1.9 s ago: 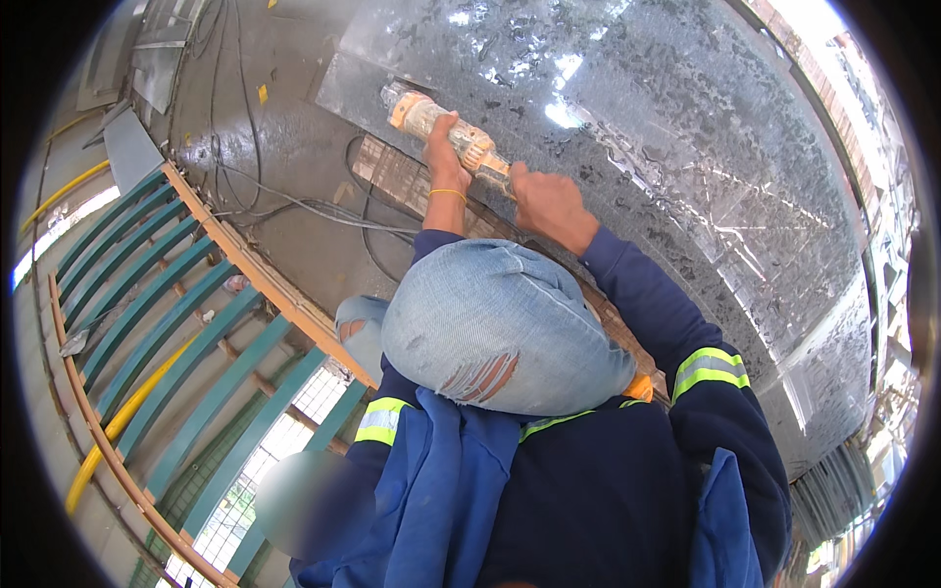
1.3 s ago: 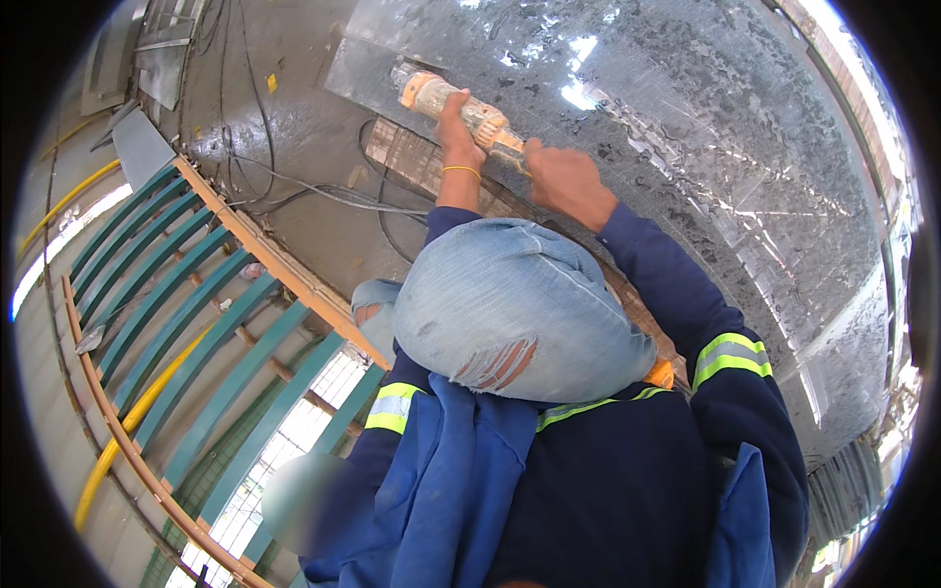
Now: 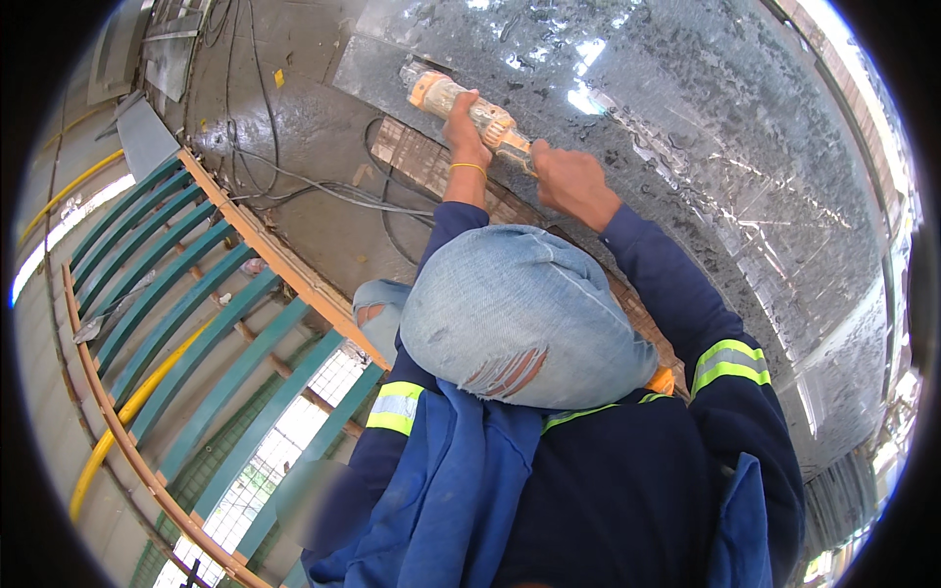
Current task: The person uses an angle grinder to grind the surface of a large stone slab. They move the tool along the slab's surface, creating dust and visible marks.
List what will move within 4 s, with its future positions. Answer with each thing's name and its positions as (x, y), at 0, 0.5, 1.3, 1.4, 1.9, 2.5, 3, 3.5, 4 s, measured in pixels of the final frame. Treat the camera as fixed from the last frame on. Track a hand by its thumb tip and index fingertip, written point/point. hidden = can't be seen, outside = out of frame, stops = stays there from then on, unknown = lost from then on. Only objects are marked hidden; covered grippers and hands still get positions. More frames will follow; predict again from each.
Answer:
orange and white angle grinder: (469, 110) (475, 116) (477, 118) (475, 115) (480, 119) (478, 115) (478, 115) (488, 123) (479, 114)
left hand: (473, 94)/(475, 96) (477, 99)/(479, 101) (481, 99)/(481, 102) (479, 98)/(479, 101) (485, 102)/(486, 104) (484, 98)/(487, 101) (482, 99)/(482, 102) (491, 105)/(490, 108) (483, 99)/(485, 102)
right hand: (551, 178)/(550, 164) (558, 186)/(558, 171) (559, 189)/(560, 172) (556, 187)/(557, 169) (562, 191)/(563, 176) (559, 183)/(560, 170) (561, 186)/(561, 173) (568, 198)/(569, 181) (560, 186)/(560, 172)

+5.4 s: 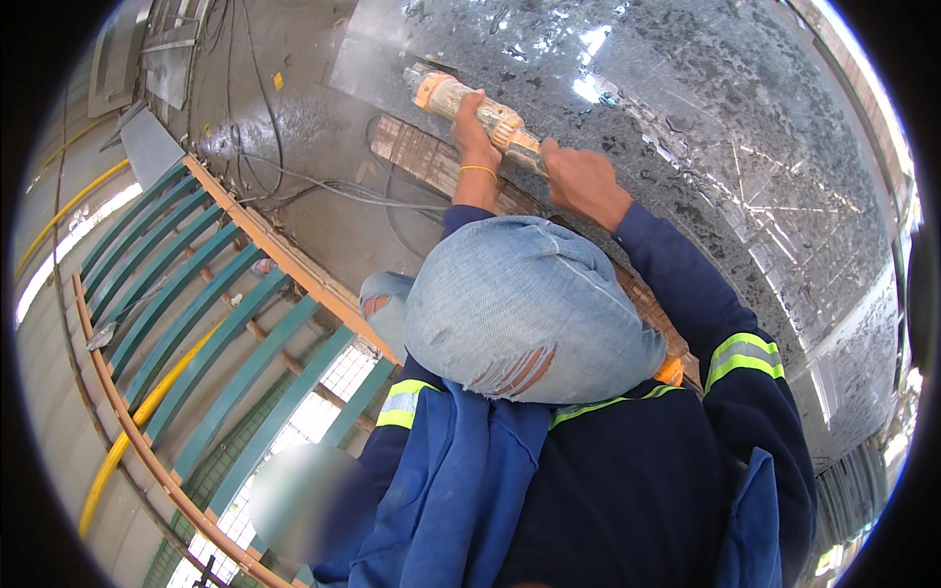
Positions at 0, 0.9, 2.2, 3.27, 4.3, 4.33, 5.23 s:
orange and white angle grinder: (476, 110) (476, 110) (487, 121) (483, 116) (486, 128) (491, 124) (496, 124)
left hand: (479, 94)/(483, 94) (478, 94)/(480, 95) (494, 104)/(498, 107) (486, 98)/(490, 100) (493, 108)/(495, 110) (495, 108)/(497, 112) (501, 108)/(505, 110)
right hand: (560, 180)/(560, 162) (562, 180)/(561, 164) (575, 197)/(575, 181) (567, 184)/(567, 170) (576, 196)/(576, 181) (578, 198)/(578, 183) (584, 197)/(584, 184)

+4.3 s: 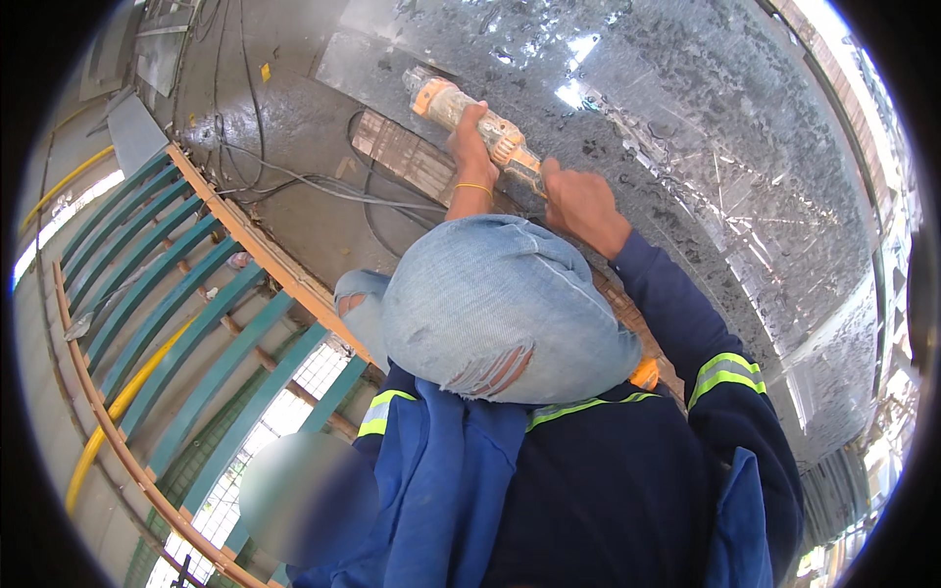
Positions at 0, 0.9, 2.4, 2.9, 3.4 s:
left hand: (480, 105)/(481, 108) (485, 104)/(489, 107) (497, 104)/(501, 107) (482, 100)/(483, 102) (491, 108)/(494, 109)

